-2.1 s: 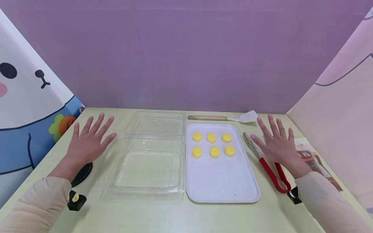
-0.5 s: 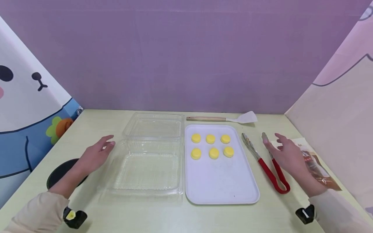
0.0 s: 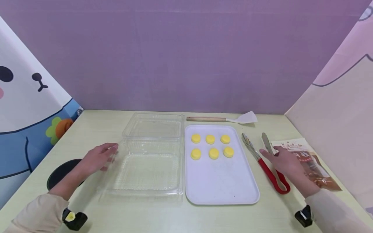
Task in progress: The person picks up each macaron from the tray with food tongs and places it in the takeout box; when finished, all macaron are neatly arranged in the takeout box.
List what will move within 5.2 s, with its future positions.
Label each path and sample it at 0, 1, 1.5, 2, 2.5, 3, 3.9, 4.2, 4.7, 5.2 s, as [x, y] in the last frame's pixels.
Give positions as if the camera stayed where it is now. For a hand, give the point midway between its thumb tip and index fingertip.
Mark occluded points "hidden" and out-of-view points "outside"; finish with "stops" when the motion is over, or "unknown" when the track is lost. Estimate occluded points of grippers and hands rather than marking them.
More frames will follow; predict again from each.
metal tongs with red handles: [266, 163] [266, 162] [267, 158] [267, 147] [265, 140] [264, 139] [258, 149] [257, 152] [255, 155] [254, 155]
right hand: [269, 150] [266, 159] [265, 156] [265, 150] [265, 148] [262, 141] [257, 153] [255, 156] stops

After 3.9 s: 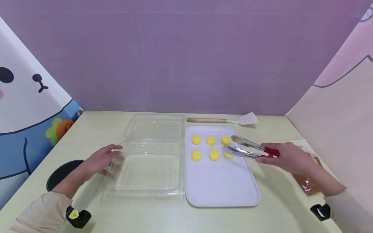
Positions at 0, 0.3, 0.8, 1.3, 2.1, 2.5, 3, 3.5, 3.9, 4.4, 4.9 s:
metal tongs with red handles: [259, 151] [258, 154] [256, 157] [255, 157] [251, 145] [234, 140] [206, 137] [175, 141] [157, 149] [149, 154] [148, 153]
yellow macaron: [228, 155] [228, 155] [230, 152] [229, 152] [223, 139] [207, 138] [180, 136] [153, 142] [137, 151] [133, 156] [132, 159]
right hand: [258, 155] [257, 158] [256, 161] [256, 160] [251, 149] [234, 145] [207, 140] [178, 145] [163, 154] [156, 159] [153, 155]

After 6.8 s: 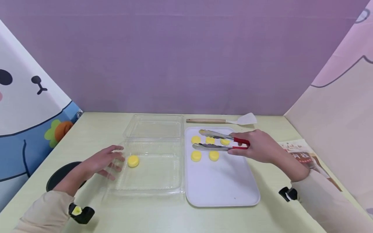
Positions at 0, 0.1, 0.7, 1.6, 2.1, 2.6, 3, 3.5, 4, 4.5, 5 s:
metal tongs with red handles: [227, 142] [230, 144] [238, 153] [241, 158] [242, 158] [240, 150] [236, 143] [215, 140] [188, 144] [172, 149] [168, 153]
yellow macaron: [214, 155] [214, 155] [214, 155] [214, 154] [214, 154] [213, 147] [209, 140] [188, 141] [164, 146] [151, 153] [150, 157]
right hand: [228, 145] [230, 147] [240, 157] [242, 161] [242, 161] [241, 154] [237, 147] [217, 144] [193, 148] [179, 154] [176, 158]

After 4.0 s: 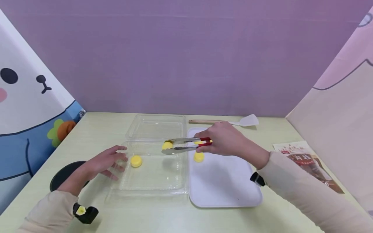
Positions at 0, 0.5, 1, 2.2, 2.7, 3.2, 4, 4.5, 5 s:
metal tongs with red handles: [192, 144] [175, 150] [171, 153] [193, 145] [212, 145] [224, 151] [225, 156] [225, 156] [229, 152]
yellow macaron: [168, 146] [154, 153] [153, 157] stops
yellow macaron: [199, 157] [199, 157] [199, 157] [199, 157] [199, 157] [199, 157] [200, 155] [201, 154] [203, 149]
right hand: [197, 149] [182, 154] [180, 158] [195, 148] [214, 147] [225, 154] [227, 160] [227, 159] [231, 155]

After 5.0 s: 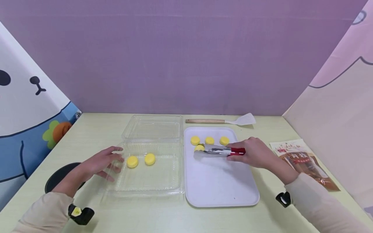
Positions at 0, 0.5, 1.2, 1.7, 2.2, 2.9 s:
metal tongs with red handles: [225, 151] [221, 143] [193, 146] [185, 148] [179, 150] [183, 149]
yellow macaron: [199, 149] [193, 141] [170, 148] [165, 153] [164, 154] [165, 157]
right hand: [227, 154] [222, 146] [198, 150] [191, 154] stops

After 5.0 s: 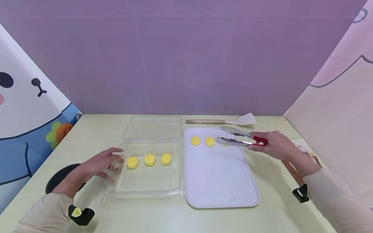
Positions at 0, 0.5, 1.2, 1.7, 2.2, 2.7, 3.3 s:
metal tongs with red handles: [248, 139] [248, 143] [248, 144] [248, 143] [247, 138] [239, 132] [211, 135]
yellow macaron: [225, 142] [225, 142] [226, 139] [226, 138] [225, 134] [214, 130] [185, 136]
right hand: [248, 143] [249, 147] [248, 148] [249, 146] [249, 141] [240, 137] [213, 138]

